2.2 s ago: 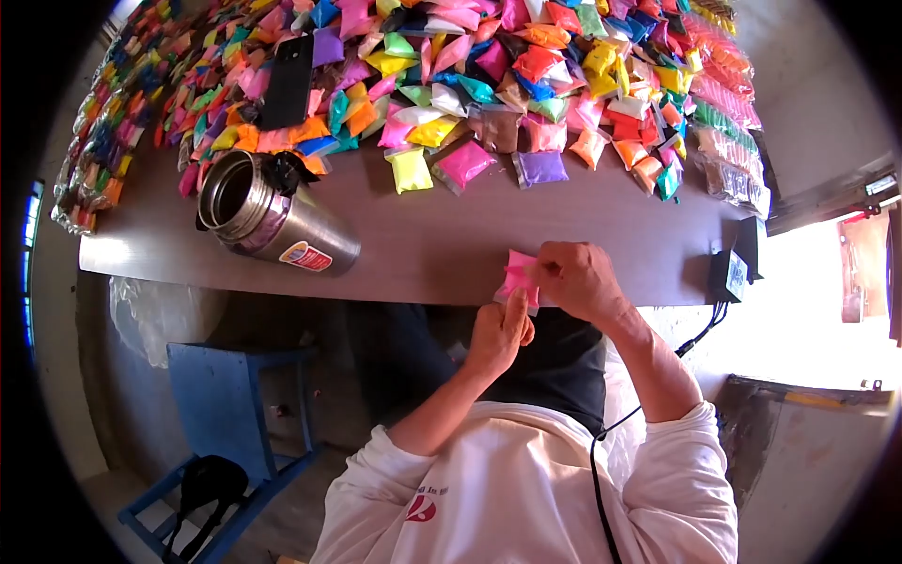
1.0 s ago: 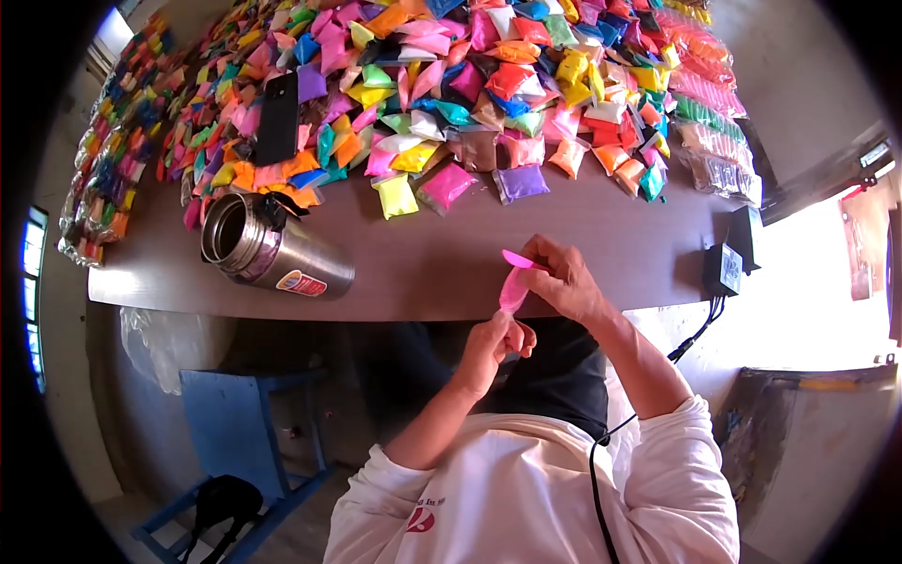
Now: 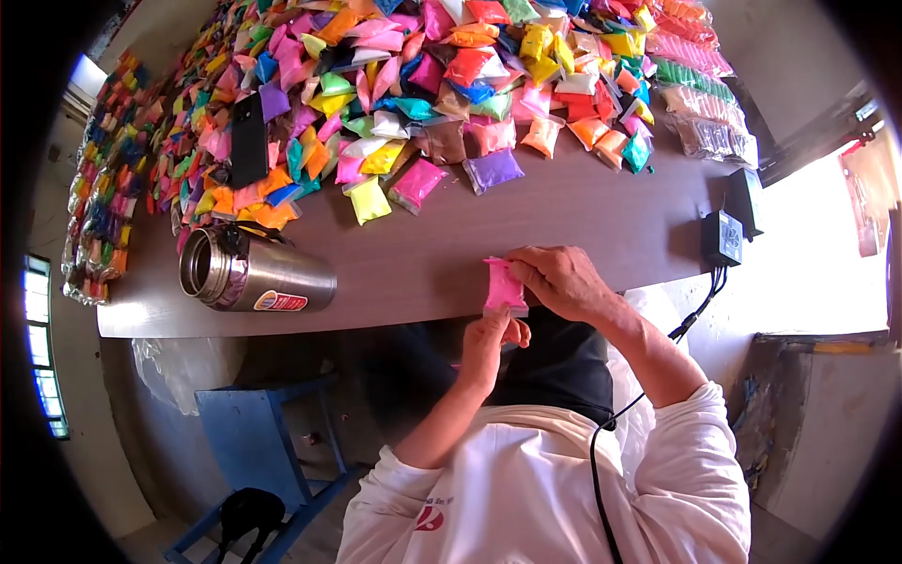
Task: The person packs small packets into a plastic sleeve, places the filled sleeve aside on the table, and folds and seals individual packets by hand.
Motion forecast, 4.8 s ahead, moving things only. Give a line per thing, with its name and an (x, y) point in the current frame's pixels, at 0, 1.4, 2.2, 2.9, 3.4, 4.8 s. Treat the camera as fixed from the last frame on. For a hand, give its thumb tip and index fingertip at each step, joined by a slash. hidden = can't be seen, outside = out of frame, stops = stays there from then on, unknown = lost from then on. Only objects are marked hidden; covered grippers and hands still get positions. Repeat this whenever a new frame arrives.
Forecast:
pink packet: (503, 288) (507, 283) (504, 281) (383, 251) stops
small pink stick tool: (498, 261) hidden (530, 283) (535, 239) (538, 208) (646, 174)
left hand: (504, 308)/(514, 341) (504, 297)/(512, 345) (506, 297)/(514, 337) (458, 329)/(462, 357) (461, 326)/(460, 350) (475, 331)/(470, 350)
right hand: (517, 264)/(511, 259) (531, 274)/(542, 277) (513, 291)/(526, 270) (387, 247)/(399, 236) (545, 224)/(543, 214) (633, 186)/(629, 180)

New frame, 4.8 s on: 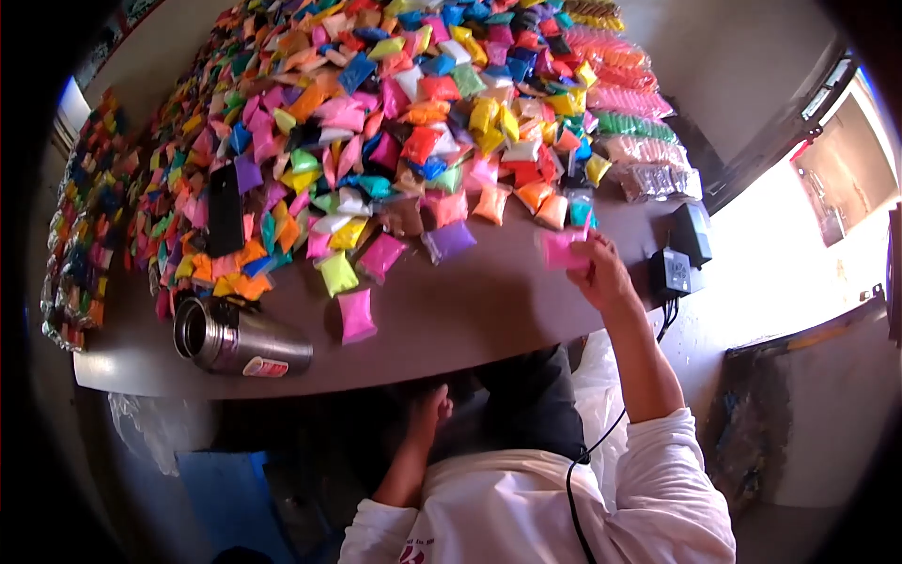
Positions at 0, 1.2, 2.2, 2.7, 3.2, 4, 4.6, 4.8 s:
pink packet: (562, 250) (503, 422) (532, 462) (530, 463) (524, 458) (523, 460) (526, 467) (521, 460)
small pink stick tool: (586, 230) (515, 403) (544, 436) (540, 435) (524, 438) (543, 440) stops
left hand: (444, 388)/(441, 406) (493, 442)/(507, 458) (524, 480)/(530, 480) (527, 480)/(526, 487) (521, 476)/(524, 482) (517, 476)/(519, 489) (500, 474)/(528, 477) (522, 478)/(530, 473)
right hand: (574, 243)/(572, 237) (505, 432)/(500, 427) (531, 458)/(520, 454) (523, 455)/(521, 454) (523, 459)/(516, 462) (546, 456)/(511, 459) (527, 478)/(525, 472) (521, 465)/(518, 461)

